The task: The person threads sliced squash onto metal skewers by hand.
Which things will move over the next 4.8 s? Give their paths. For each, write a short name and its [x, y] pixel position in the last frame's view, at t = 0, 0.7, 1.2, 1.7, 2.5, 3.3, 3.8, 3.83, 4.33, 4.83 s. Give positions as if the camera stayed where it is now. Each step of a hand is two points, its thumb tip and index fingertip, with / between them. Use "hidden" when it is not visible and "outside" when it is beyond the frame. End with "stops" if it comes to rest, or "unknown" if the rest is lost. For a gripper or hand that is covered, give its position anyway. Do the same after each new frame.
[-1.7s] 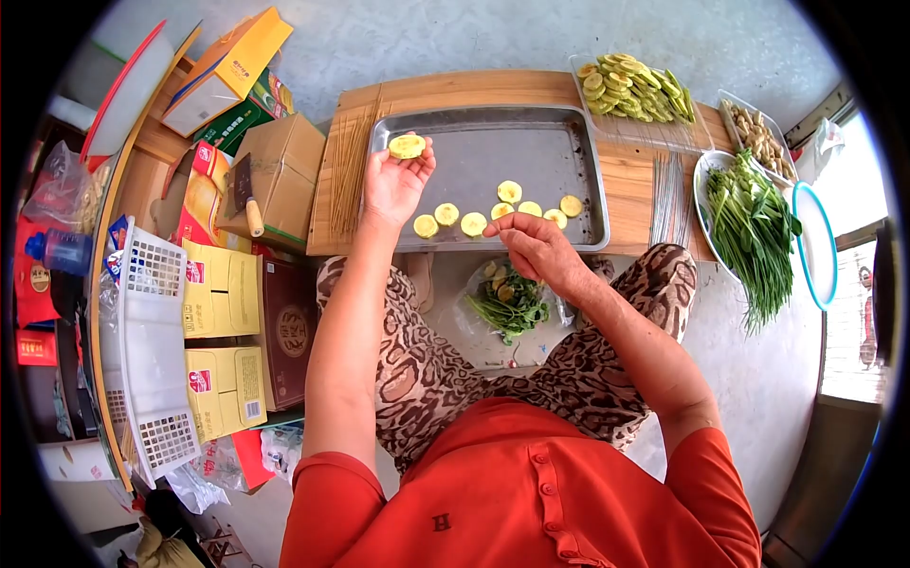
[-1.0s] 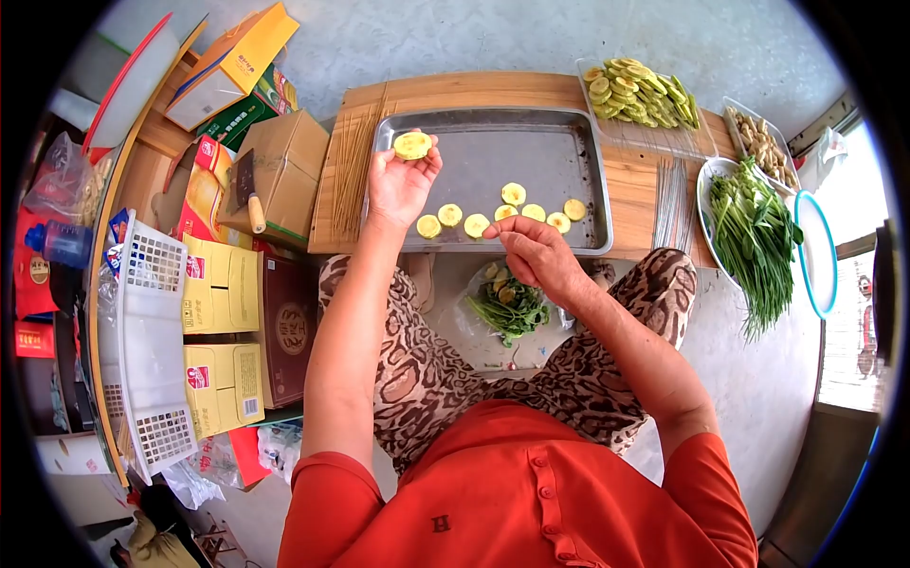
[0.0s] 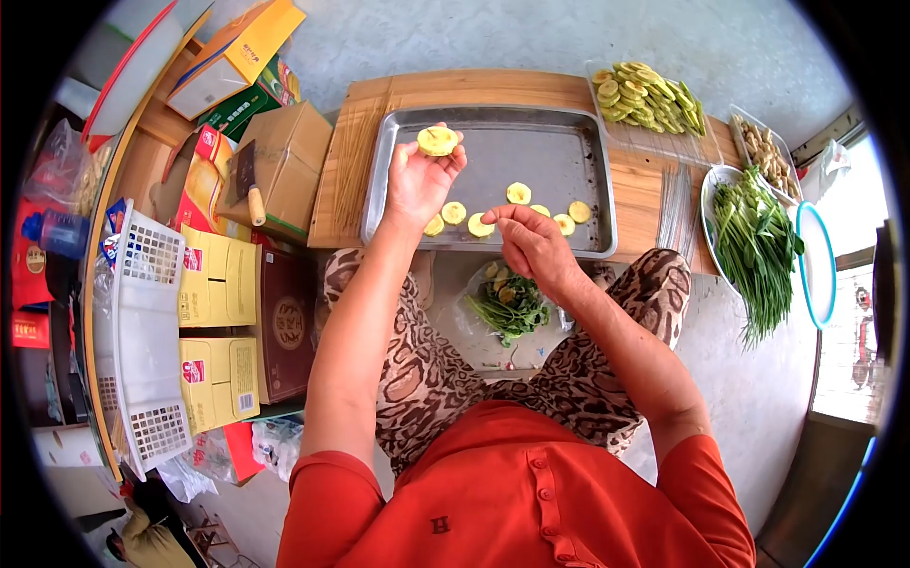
large squash slice: [437, 141] [428, 136] [431, 132] [439, 136] [484, 147] [518, 149] [564, 129] [565, 129] [560, 137] [506, 167]
small squash slice: [511, 216] [511, 216] [511, 216] [511, 216] [511, 216] [511, 216] [514, 218] [515, 218] [517, 211] [470, 136]
thin metal skewer: [464, 187] [462, 183] [464, 178] [469, 176] [497, 178] [528, 178] [569, 162] [570, 163] [567, 167] [519, 197]
left hand: [416, 140]/[444, 129] [407, 136]/[432, 120] [409, 134]/[436, 117] [418, 135]/[446, 119] [442, 159]/[447, 157] [479, 234]/[484, 206] [510, 226]/[513, 201] [510, 227]/[513, 203] [508, 215]/[514, 196] [449, 133]/[463, 130]
right hand: [504, 220]/[486, 223] [511, 218]/[489, 222] [515, 206]/[495, 215] [513, 203]/[494, 212] [523, 202]/[506, 207] [555, 205]/[538, 208] [588, 191]/[571, 192] [589, 191]/[572, 191] [588, 197]/[570, 198] [552, 228]/[534, 230]

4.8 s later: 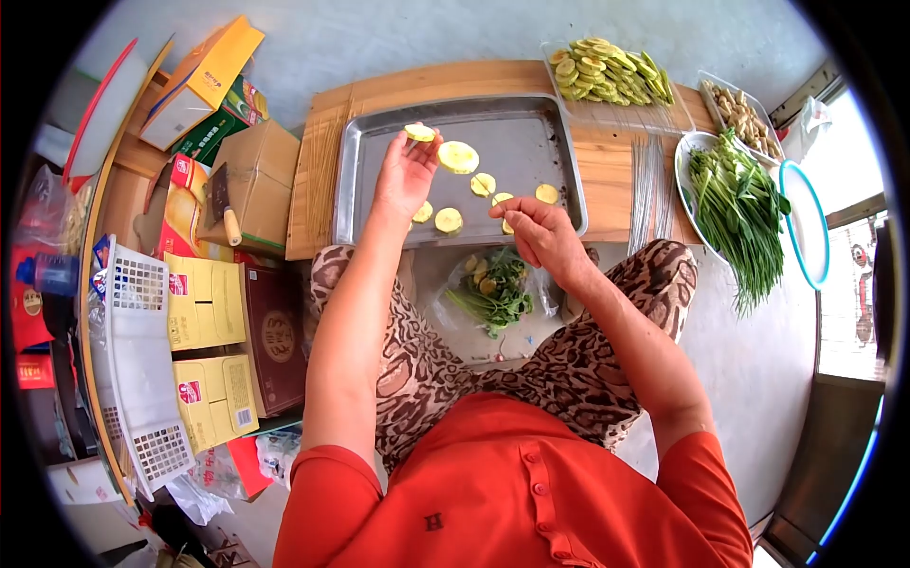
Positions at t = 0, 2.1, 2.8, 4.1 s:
large squash slice: [458, 158] [442, 169] [437, 161] [423, 158]
small squash slice: [419, 132] [402, 133] stops
thin metal skewer: [475, 186] [460, 194] [455, 189] [438, 186]
left hand: [404, 132]/[418, 127] [385, 129]/[410, 122] stops
right hand: [511, 212]/[494, 217] [497, 222]/[483, 229] [490, 216]/[475, 221] [469, 210]/[454, 214]

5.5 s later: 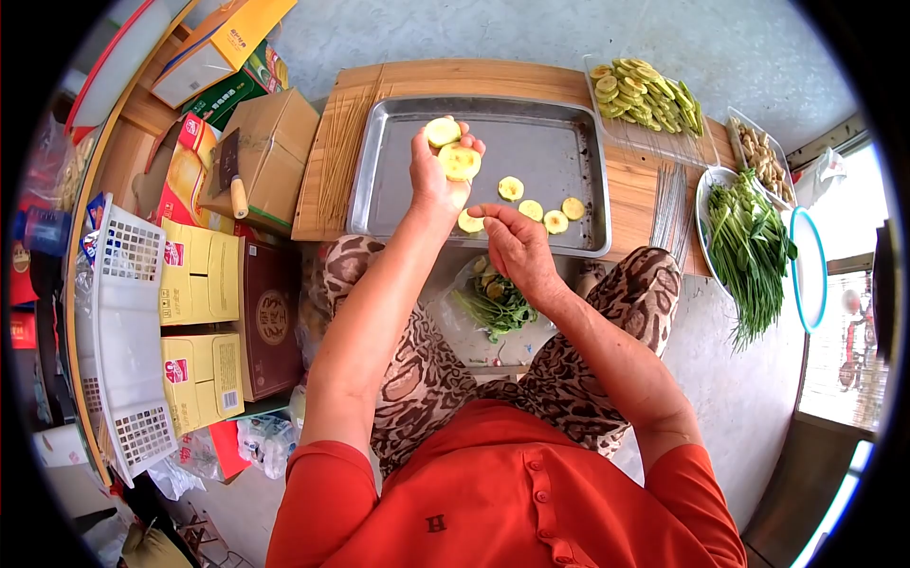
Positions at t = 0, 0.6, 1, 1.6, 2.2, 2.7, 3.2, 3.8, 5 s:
thin metal skewer: [466, 190] [467, 190] [467, 190] [470, 190] [471, 190] [473, 185] [486, 182] [505, 191] hidden
left hand: [428, 126]/[449, 120] [433, 126]/[452, 122] [434, 127]/[455, 122] [435, 128]/[457, 123] [432, 127]/[456, 125] [410, 128]/[428, 131] [433, 125]/[450, 127] [422, 128]/[441, 127] [469, 127]/[483, 129]
right hand: [489, 221]/[472, 220] [489, 217]/[471, 217] [487, 216]/[470, 213] [488, 214]/[472, 213] [486, 208]/[473, 210] [505, 213]/[489, 215] [512, 214]/[500, 213] [551, 239]/[534, 240] [702, 120]/[697, 121]

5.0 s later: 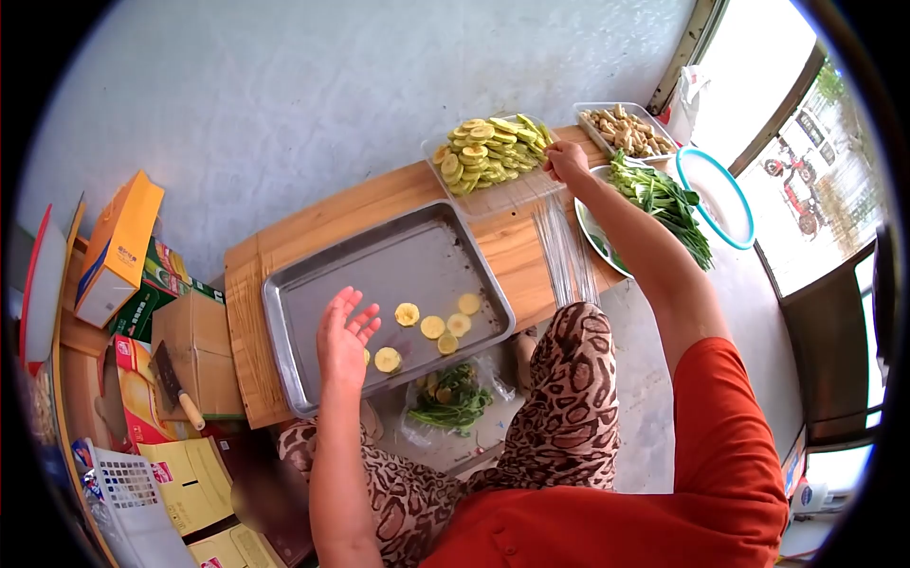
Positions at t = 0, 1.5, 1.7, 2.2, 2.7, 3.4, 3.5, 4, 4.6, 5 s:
thin metal skewer: hidden [582, 263] [585, 271] [435, 374] [448, 284] [490, 266] [489, 267] [440, 297] [396, 341] [383, 348]
squash slice with orange center: [468, 304] [468, 304] [468, 304] [468, 304] [468, 304] [459, 305] [443, 311] [358, 294] [350, 302] [336, 304]
left hand: [337, 300]/[351, 290] [345, 310]/[359, 302] [339, 313]/[352, 305] [352, 317]/[371, 312] [399, 321]/[401, 318] [457, 342]/[471, 312] [442, 347]/[457, 317] [343, 292]/[365, 288] [333, 302]/[343, 292] [333, 317]/[333, 297]
right hand: [546, 150]/[543, 153] [582, 275]/[586, 281] [595, 286]/[594, 291] [467, 399]/[458, 393] [456, 283]/[453, 287] [486, 257]/[479, 262] [485, 258]/[478, 263] [453, 306]/[440, 310] [426, 355]/[411, 358] [428, 361]/[414, 368]

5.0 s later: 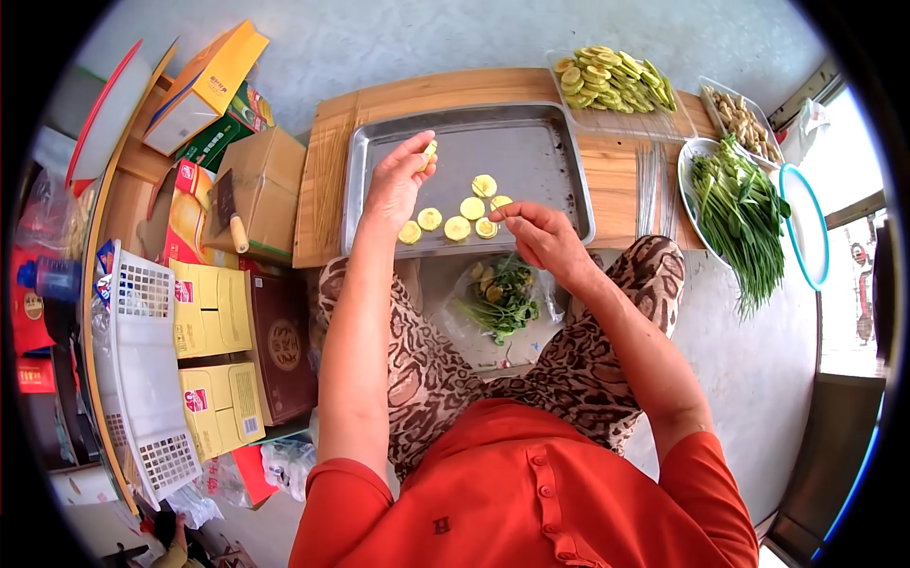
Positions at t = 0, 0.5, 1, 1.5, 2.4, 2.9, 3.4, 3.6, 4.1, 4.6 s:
thin metal skewer: [469, 192] [460, 197] [460, 198] [459, 199] [439, 195] [438, 197] [445, 198] [446, 195] [454, 187] [487, 160]
squash slice with orange center: [429, 151] [416, 154] [415, 156] [422, 161] [404, 152] [403, 153] [416, 155] [422, 155] [445, 160] [492, 153]
left hand: [425, 154]/[431, 138] [419, 164]/[409, 135] [419, 171]/[410, 134] [426, 173]/[420, 134] [378, 149]/[403, 132] [379, 147]/[405, 133] [395, 148]/[423, 136] [400, 148]/[428, 136] [426, 152]/[456, 145] [458, 166]/[463, 169]

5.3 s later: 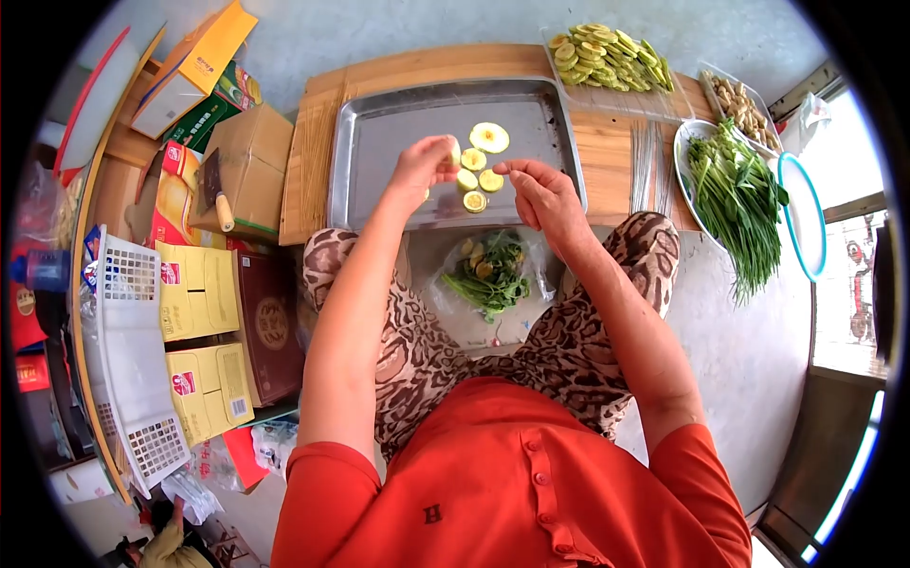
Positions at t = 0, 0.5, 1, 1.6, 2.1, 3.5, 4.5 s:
thin metal skewer: [492, 151] [451, 152] [440, 155] [428, 157] [435, 151] [439, 146] hidden
squash slice with orange center: [489, 138] [460, 158] [453, 165] [445, 168] [451, 164] [445, 146] hidden
pale yellow squash slice: [452, 152] [396, 125] [396, 130] [382, 123] [394, 116] [404, 109] [428, 114]
left hand: [452, 149]/[453, 151] [392, 123]/[401, 116] [392, 136]/[396, 120] [378, 126]/[385, 113] [384, 120]/[397, 106] [389, 113]/[416, 100] [407, 115]/[433, 104]
right hand: [515, 171]/[497, 172] [496, 192]/[476, 194] [489, 195]/[470, 201] [485, 199]/[464, 203] [489, 195]/[469, 199] [480, 182]/[459, 183] unknown

